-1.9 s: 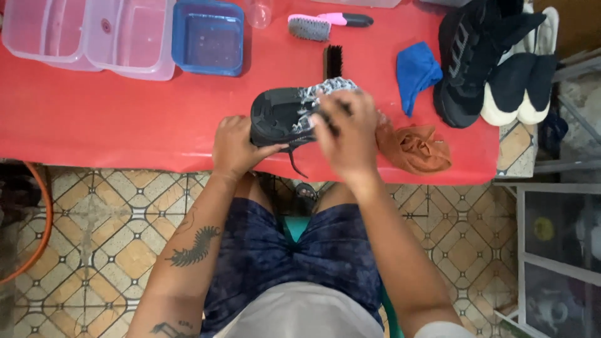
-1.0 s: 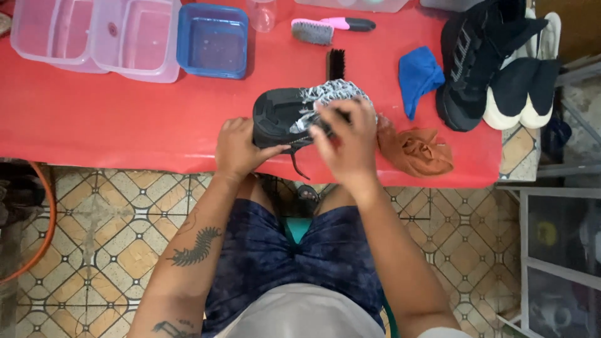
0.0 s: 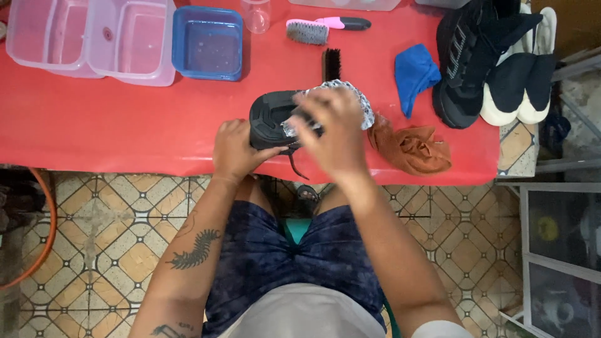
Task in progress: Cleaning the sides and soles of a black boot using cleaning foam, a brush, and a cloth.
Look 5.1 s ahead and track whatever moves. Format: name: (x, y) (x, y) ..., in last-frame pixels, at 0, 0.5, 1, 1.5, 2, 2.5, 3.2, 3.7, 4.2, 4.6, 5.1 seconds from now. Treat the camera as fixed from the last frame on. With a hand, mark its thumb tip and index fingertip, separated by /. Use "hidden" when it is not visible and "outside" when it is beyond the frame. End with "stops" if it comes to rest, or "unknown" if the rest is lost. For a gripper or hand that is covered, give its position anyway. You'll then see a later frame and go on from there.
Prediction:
small black scrub brush: (310, 116) (307, 122) (297, 130) (324, 108) (302, 115) (289, 117) (310, 112) (400, 92) (387, 96) (390, 101) (390, 101)
orange cloth: (413, 149) (413, 149) (413, 149) (413, 149) (413, 149) (413, 149) (413, 149) (413, 149) (413, 149) (433, 152) (447, 130)
right hand: (290, 121)/(293, 99) (290, 120)/(297, 101) (278, 131)/(281, 109) (298, 109)/(303, 90) (283, 119)/(286, 98) (270, 130)/(268, 108) (291, 117)/(294, 94) (428, 83)/(410, 89) (411, 98)/(408, 101) (393, 161)/(404, 148) (395, 144)/(414, 106)

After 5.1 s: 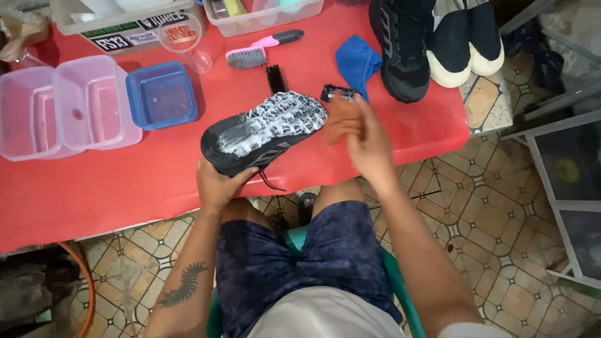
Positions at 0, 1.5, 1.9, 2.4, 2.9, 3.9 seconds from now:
orange cloth: (344, 119) (273, 123) (235, 125) (231, 128) (207, 139) (164, 145)
right hand: (353, 135)/(356, 96) (302, 140)/(295, 124) (277, 140)/(269, 125) (287, 144)/(276, 123) (264, 155)/(250, 139) (270, 132)/(259, 104)

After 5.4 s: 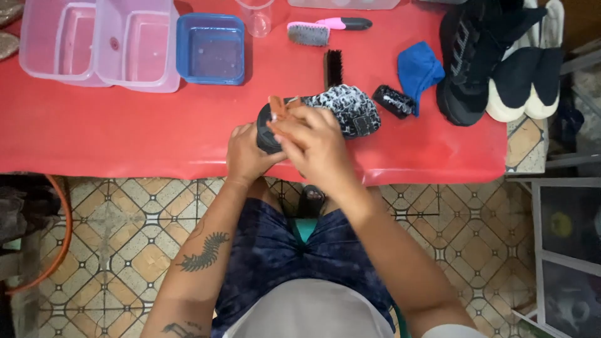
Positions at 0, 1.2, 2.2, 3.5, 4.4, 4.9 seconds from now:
orange cloth: (285, 116) (307, 124) (299, 112) (317, 109) (343, 109) (342, 105)
right hand: (275, 137)/(273, 123) (303, 137)/(297, 133) (292, 132)/(295, 123) (310, 147)/(303, 133) (354, 142)/(345, 135) (351, 135)/(347, 124)

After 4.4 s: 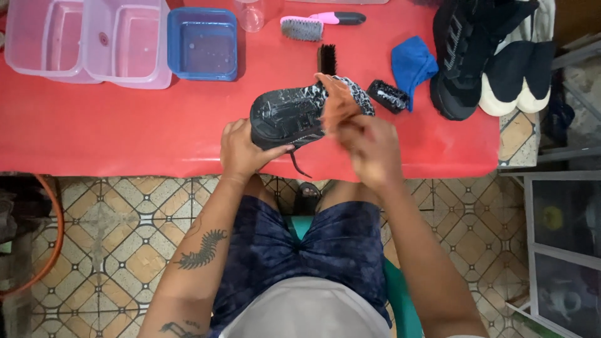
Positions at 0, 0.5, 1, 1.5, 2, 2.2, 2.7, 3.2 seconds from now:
orange cloth: (337, 105) (336, 101) (340, 105) (325, 97) (340, 104) (319, 98) (363, 83) (355, 100)
right hand: (348, 138)/(339, 131) (345, 131)/(341, 120) (340, 134)/(336, 125) (322, 107)/(318, 95) (339, 97)/(336, 99) (314, 106)/(313, 94) (389, 61)/(381, 55) (371, 117)/(365, 106)

